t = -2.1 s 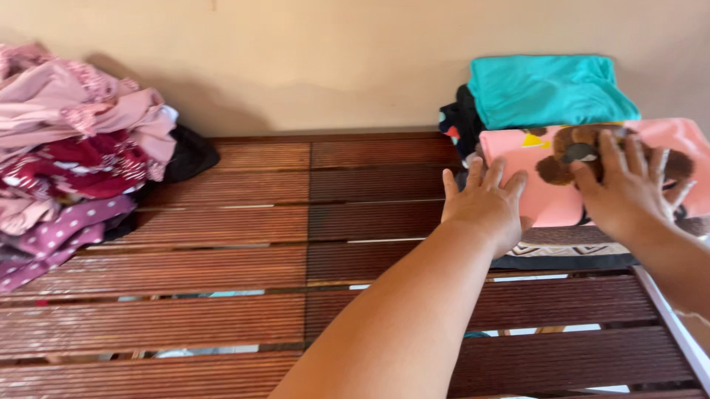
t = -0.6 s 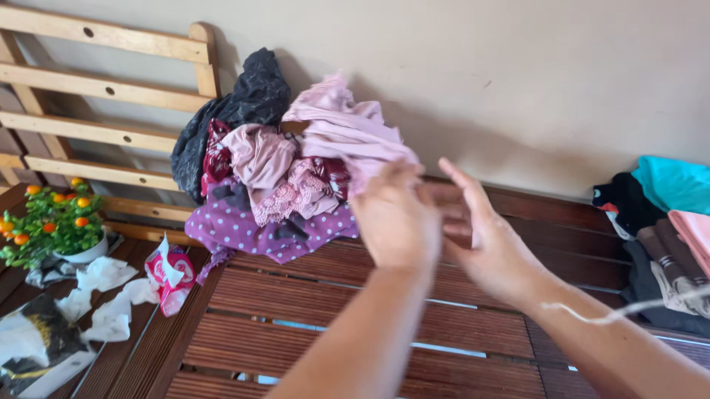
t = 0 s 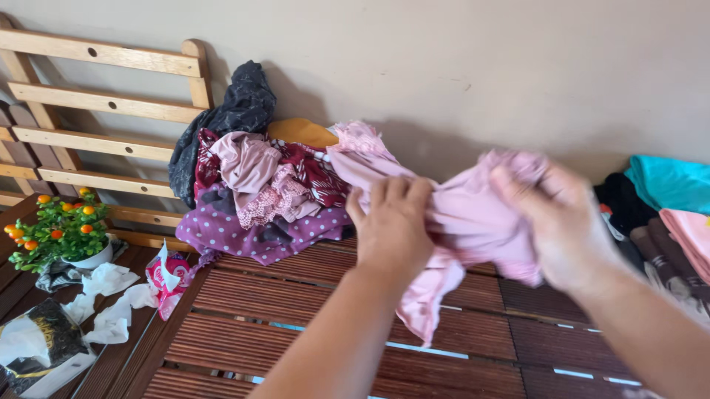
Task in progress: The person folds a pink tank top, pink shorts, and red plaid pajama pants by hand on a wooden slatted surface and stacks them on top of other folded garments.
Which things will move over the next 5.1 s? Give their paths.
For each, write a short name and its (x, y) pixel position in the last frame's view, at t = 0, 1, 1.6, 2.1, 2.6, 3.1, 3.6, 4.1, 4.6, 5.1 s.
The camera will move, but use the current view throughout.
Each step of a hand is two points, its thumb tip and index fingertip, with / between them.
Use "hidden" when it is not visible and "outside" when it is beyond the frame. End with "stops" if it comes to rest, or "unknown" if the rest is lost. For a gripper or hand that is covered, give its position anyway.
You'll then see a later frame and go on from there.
pink lace-trimmed top: (444, 213) (476, 294) (473, 282) (469, 283) (479, 301) (497, 300) (529, 269) (565, 240) (497, 302) (579, 124)
left hand: (412, 229)/(427, 191) (407, 309)/(393, 262) (356, 267)/(349, 248) (458, 331)/(452, 304) (389, 307)/(391, 276) (435, 266)/(444, 246) (423, 261)/(423, 251) (476, 195)/(457, 186) (362, 271)/(359, 269) (433, 54)/(447, 30)
right hand: (503, 177)/(493, 167) (488, 311)/(480, 263) (548, 332)/(541, 299) (580, 290)/(577, 278) (528, 326)/(571, 292) (574, 285)/(561, 290) (482, 360)/(493, 294) (684, 231)/(683, 216) (638, 373)/(643, 367) outside

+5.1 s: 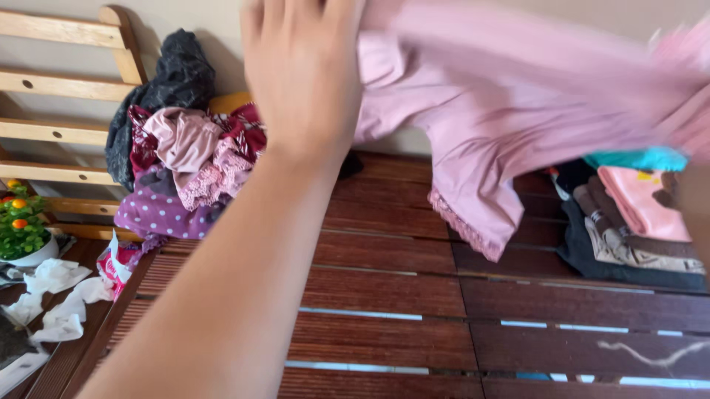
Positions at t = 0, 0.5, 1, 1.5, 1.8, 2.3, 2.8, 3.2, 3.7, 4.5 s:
pink lace-trimmed top: (499, 94) (418, 240) (416, 270) (408, 277) (417, 284) (429, 292) (420, 264) (419, 251) (423, 260) (411, 273)
left hand: (342, 18)/outside (326, 301)/(339, 284) (341, 267)/(329, 234) (312, 278)/(317, 260) (375, 232)/(381, 201) (368, 178)/(373, 167) (341, 178)/(341, 169) (375, 163)/(376, 137) (359, 224)/(350, 201) (359, 340)/(360, 327)
right hand: (635, 193)/(631, 169) (514, 344)/(488, 299) (553, 283)/(532, 262) (570, 273)/(581, 288) (514, 264)/(521, 253) (495, 260)/(507, 267) (537, 192)/(543, 179) (527, 213)/(540, 179) (518, 268)/(522, 249) outside/(439, 345)

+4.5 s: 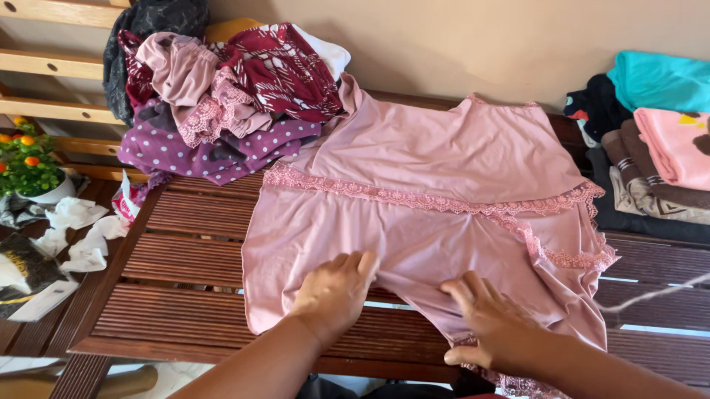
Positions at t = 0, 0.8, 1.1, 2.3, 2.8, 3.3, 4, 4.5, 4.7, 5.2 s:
pink lace-trimmed top: (422, 216) (440, 178) (437, 180) (445, 189) (442, 192) (446, 195) (421, 227) (418, 234) (407, 240) (403, 232)
left hand: (365, 283)/(367, 271) (315, 178)/(311, 173) (306, 205)/(282, 177) (286, 203)/(269, 177) (287, 208)/(267, 185) (304, 212)/(280, 202) (244, 228)/(219, 193) (310, 229)/(290, 199) (365, 227)/(355, 201) (332, 153)/(329, 137)
right hand: (451, 358)/(448, 291) (599, 186)/(596, 174) (590, 230)/(596, 241) (604, 274)/(616, 259) (611, 275)/(640, 260) (517, 289)/(508, 245) (530, 307)/(517, 265) (563, 278)/(564, 246) (524, 229)/(528, 198) (547, 165)/(548, 155)

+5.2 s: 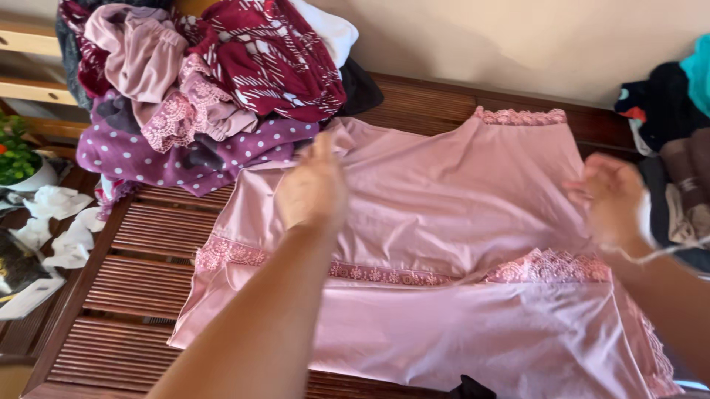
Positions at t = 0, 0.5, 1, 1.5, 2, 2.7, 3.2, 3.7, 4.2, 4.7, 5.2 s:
pink lace-trimmed top: (410, 260) (421, 258) (445, 262) (431, 290) (424, 293) (433, 281) (424, 273) (431, 275) (431, 272) (426, 270) (430, 285)
left hand: (325, 163)/(322, 141) (326, 138)/(322, 137) (286, 160)/(280, 144) (199, 244)/(220, 245) (251, 216)/(201, 208) (260, 171)/(243, 179) (247, 154)/(216, 159) (228, 168)/(197, 154) (266, 231)/(272, 224) (297, 220)/(282, 201) (298, 220)/(273, 182)
right hand: (592, 173)/(594, 159) (545, 155)/(543, 159) (620, 160)/(612, 154) (663, 328)/(643, 318) (542, 246)/(540, 223) (637, 235)/(643, 240) (625, 219)/(641, 238) (643, 215)/(640, 221) (623, 236)/(631, 225) (598, 228)/(612, 238) (603, 224)/(637, 212)

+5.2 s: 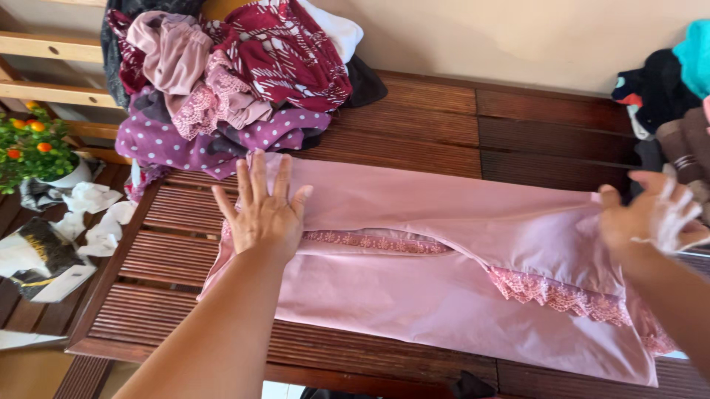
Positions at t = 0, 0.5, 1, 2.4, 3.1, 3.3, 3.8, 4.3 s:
pink lace-trimmed top: (433, 253) (429, 252) (429, 253) (476, 253) (529, 254) (534, 263) (539, 257) (430, 212)
left hand: (310, 190)/(287, 157) (240, 185)/(212, 188) (270, 224)/(225, 223) (450, 217)/(413, 202) (595, 238)/(561, 183) (633, 233)/(615, 187) (436, 174)/(433, 158) (311, 220)/(294, 202)
right hand: (605, 196)/(639, 183) (501, 211)/(515, 170) (356, 290)/(346, 236) (462, 208)/(436, 214) (589, 209)/(555, 186) (666, 234)/(662, 216) (418, 288)/(442, 258) (409, 307)/(403, 299)

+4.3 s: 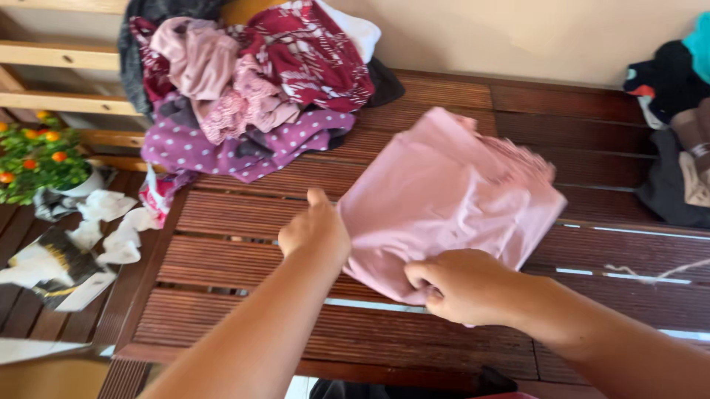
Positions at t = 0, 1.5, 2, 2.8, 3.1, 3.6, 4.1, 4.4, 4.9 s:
pink lace-trimmed top: (449, 208) (457, 202) (457, 205) (463, 219) (458, 224) (457, 229) (459, 229) (458, 233) (468, 192)
left hand: (333, 222)/(314, 205) (376, 207)/(364, 199) (373, 253)/(356, 235) (378, 243)/(372, 239) (378, 265)/(377, 263) (375, 279)/(362, 293) (373, 193)/(382, 170) (353, 277)/(401, 264) (386, 188)/(393, 191)
right hand: (435, 300)/(428, 294) (527, 211)/(526, 208) (527, 280)/(531, 279) (545, 270)/(527, 266) (542, 299)/(524, 300) (542, 323)/(550, 337) (560, 267)/(512, 232) (556, 315)/(507, 270) (550, 226)/(536, 233)

